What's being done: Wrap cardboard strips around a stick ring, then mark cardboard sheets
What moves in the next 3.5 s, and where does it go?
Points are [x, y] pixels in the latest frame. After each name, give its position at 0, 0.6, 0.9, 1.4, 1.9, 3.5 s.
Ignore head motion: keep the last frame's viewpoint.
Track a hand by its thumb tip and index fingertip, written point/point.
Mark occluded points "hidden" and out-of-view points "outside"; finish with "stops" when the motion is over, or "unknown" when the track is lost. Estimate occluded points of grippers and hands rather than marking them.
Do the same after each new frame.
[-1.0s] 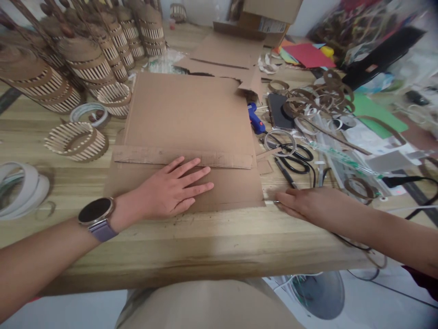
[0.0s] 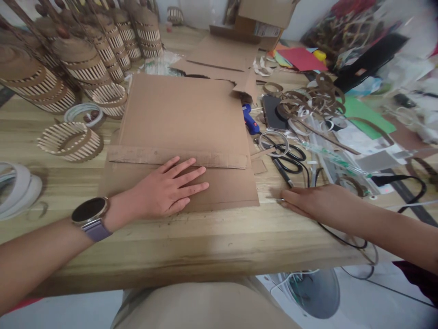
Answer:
large brown cardboard sheet: [183, 136] [184, 138] [183, 138] [182, 137] [184, 136] [190, 147]
left hand: [188, 199]/[207, 186] [189, 197]/[206, 181] [190, 197]/[206, 181] [190, 198]/[206, 182] [188, 197]/[206, 181] [180, 207]/[193, 187]
right hand: [282, 199]/[285, 203] [221, 201]/[219, 204] [216, 201]/[218, 203] [239, 198]/[223, 202] [284, 195]/[266, 199] [216, 208]/[208, 212]

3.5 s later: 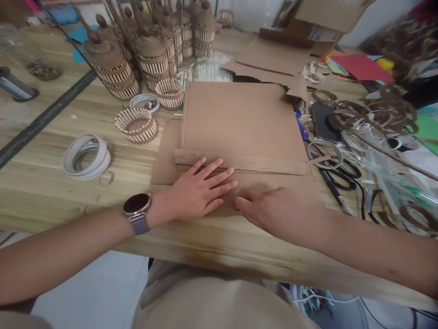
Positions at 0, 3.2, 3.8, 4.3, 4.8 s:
right hand: [257, 209]/[248, 211] [271, 211]/[262, 217] [259, 209]/[243, 213] [257, 209]/[241, 213] [262, 208]/[247, 213]

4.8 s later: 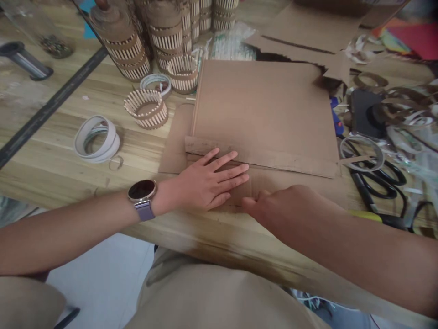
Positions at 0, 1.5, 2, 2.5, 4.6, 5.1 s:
yellow and black utility knife: [366, 217] hidden hidden hidden hidden [385, 227]
right hand: [277, 208]/[258, 212] [316, 211]/[295, 214] [293, 210]/[272, 210] unknown

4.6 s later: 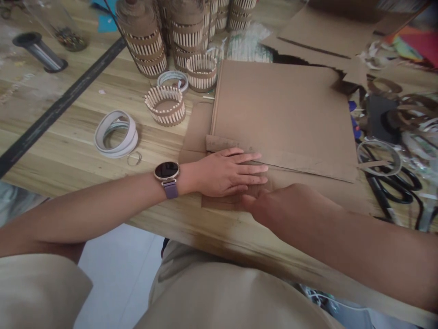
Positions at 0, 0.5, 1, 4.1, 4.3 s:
right hand: [281, 208]/[258, 210] [309, 211]/[278, 211] unknown

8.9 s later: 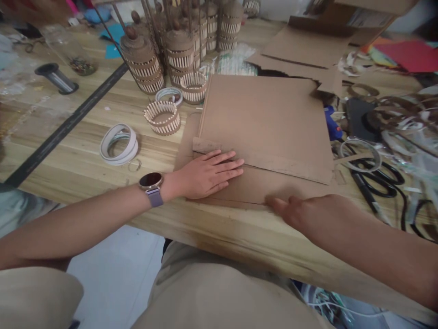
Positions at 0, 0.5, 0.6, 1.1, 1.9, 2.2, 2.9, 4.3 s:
left hand: [227, 183]/[242, 172] [252, 213]/[263, 184] [251, 216]/[263, 185] stops
right hand: [307, 210]/[275, 206] [292, 210]/[286, 214] [286, 207]/[288, 212] [287, 205]/[270, 204] [333, 213]/[300, 210] [333, 213]/[314, 214] [299, 213]/[280, 214] [333, 217]/[305, 214]

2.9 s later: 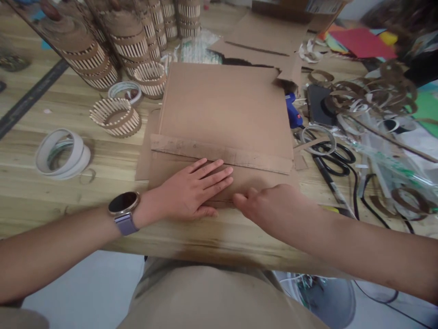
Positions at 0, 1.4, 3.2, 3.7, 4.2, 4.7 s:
yellow and black utility knife: hidden hidden hidden [359, 228] [366, 197] [366, 197]
left hand: [219, 214]/[232, 180] [219, 213]/[232, 180] [217, 213]/[231, 181] [194, 204]/[200, 171] [154, 188]/[155, 176] unknown
right hand: [266, 203]/[250, 206] [296, 201]/[274, 201] [362, 209]/[324, 199] [315, 181]/[312, 174] [305, 201]/[289, 189] [306, 209]/[286, 181]

